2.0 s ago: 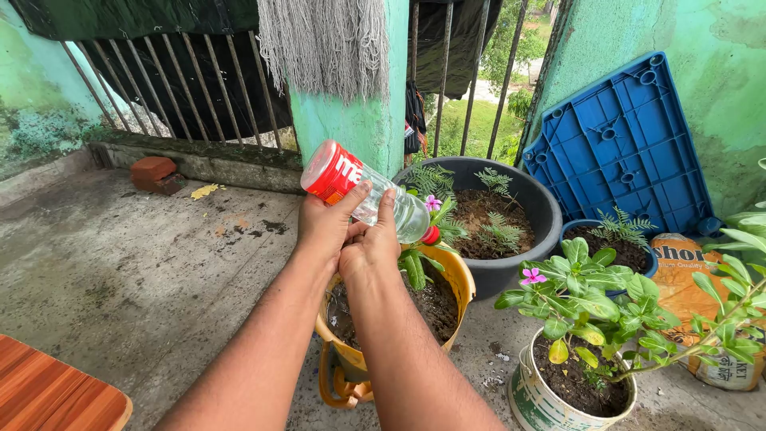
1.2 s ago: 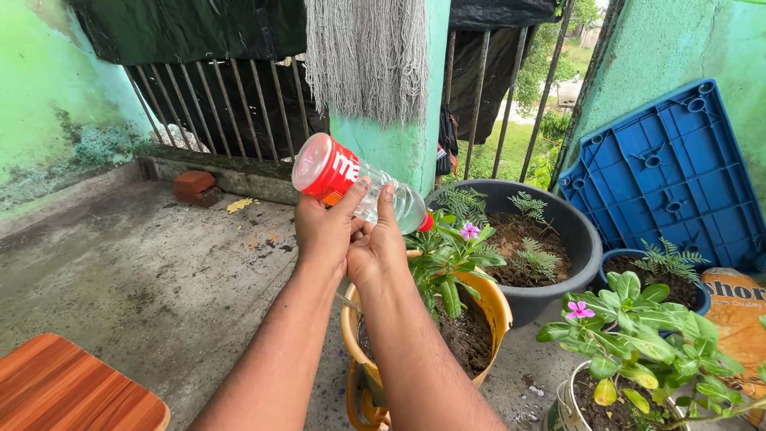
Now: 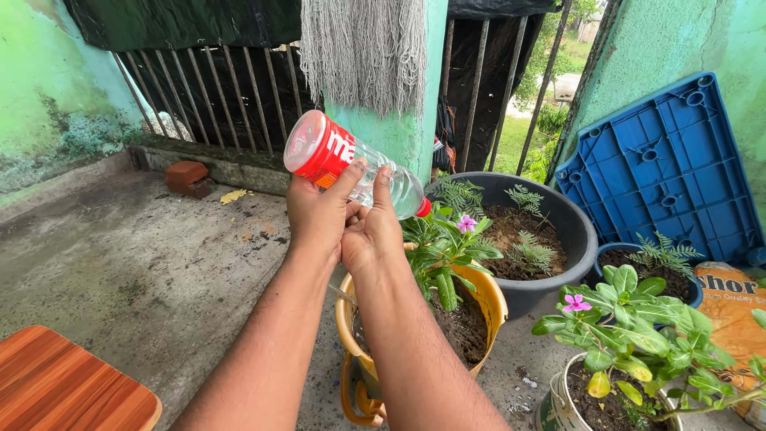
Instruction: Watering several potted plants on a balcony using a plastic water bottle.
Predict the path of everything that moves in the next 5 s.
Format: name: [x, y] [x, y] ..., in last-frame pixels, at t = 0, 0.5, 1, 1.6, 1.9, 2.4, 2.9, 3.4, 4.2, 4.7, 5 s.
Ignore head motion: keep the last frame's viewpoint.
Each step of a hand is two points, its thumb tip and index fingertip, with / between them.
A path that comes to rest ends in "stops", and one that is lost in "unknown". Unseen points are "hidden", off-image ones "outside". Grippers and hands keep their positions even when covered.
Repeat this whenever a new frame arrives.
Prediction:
left hand: [360, 163]/[342, 153] [361, 164]/[344, 155] [366, 164]/[348, 159] [372, 169]/[353, 156] [371, 169]/[352, 153] [373, 170]/[354, 154] [374, 168]/[355, 155] stops
right hand: [392, 171]/[347, 199] [394, 173]/[349, 199] [392, 172]/[347, 190] [398, 166]/[349, 175] [399, 166]/[349, 172] [401, 166]/[349, 174] [402, 166]/[349, 174] [402, 166]/[348, 176] [403, 165]/[363, 169] stops

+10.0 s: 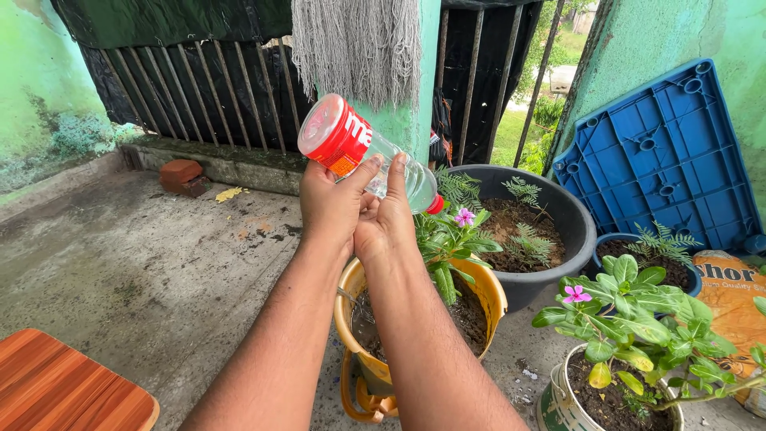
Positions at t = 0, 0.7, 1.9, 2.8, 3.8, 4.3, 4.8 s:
clear plastic bottle with red label and cap: [367, 157] [367, 159] [367, 161] [367, 160] [366, 160] [366, 155] [344, 140]
left hand: [376, 161]/[357, 146] [377, 163]/[358, 147] [377, 164]/[359, 149] [378, 163]/[361, 149] [378, 161]/[359, 145] [376, 156]/[354, 137] [361, 138]/[325, 117]
right hand: [405, 157]/[358, 167] [405, 159]/[366, 165] [405, 161]/[360, 173] [406, 160]/[359, 172] [405, 161]/[358, 173] [409, 156]/[353, 167] [386, 151]/[337, 167]

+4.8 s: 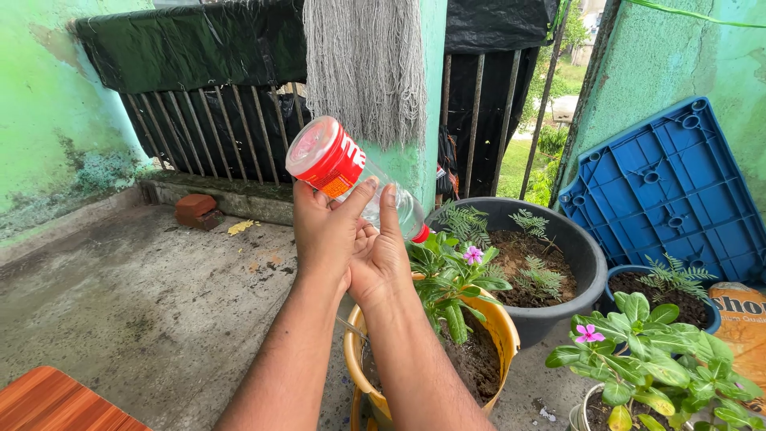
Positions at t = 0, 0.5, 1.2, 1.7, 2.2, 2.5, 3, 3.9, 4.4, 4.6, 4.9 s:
clear plastic bottle with red label and cap: [356, 182] [358, 188] [362, 188] [365, 189] [366, 188] [373, 185] [395, 179] [411, 178] stops
left hand: [372, 182]/[338, 161] [371, 187]/[351, 172] [375, 189]/[354, 173] [377, 189]/[355, 174] [379, 190]/[357, 175] [384, 188]/[362, 172] [406, 179]/[386, 164] [420, 177]/[402, 162] stops
right hand: [396, 191]/[349, 206] [395, 193]/[347, 205] [398, 194]/[351, 205] [400, 193]/[353, 208] [403, 194]/[354, 209] [408, 192]/[362, 208] [431, 183]/[384, 193] [444, 182]/[403, 182] stops

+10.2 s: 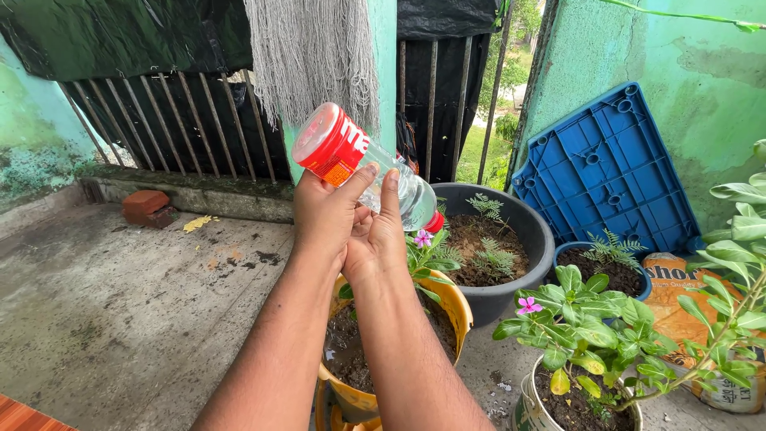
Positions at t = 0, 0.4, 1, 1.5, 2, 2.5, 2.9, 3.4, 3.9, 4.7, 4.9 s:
right hand: [399, 173]/[352, 176] [397, 175]/[349, 181] [399, 173]/[350, 178] [398, 174]/[351, 180] [396, 177]/[348, 183] [396, 178]/[349, 180] [396, 178]/[350, 183] [396, 177]/[349, 185] [395, 177]/[348, 182] [387, 181]/[335, 187] [385, 182]/[335, 185]

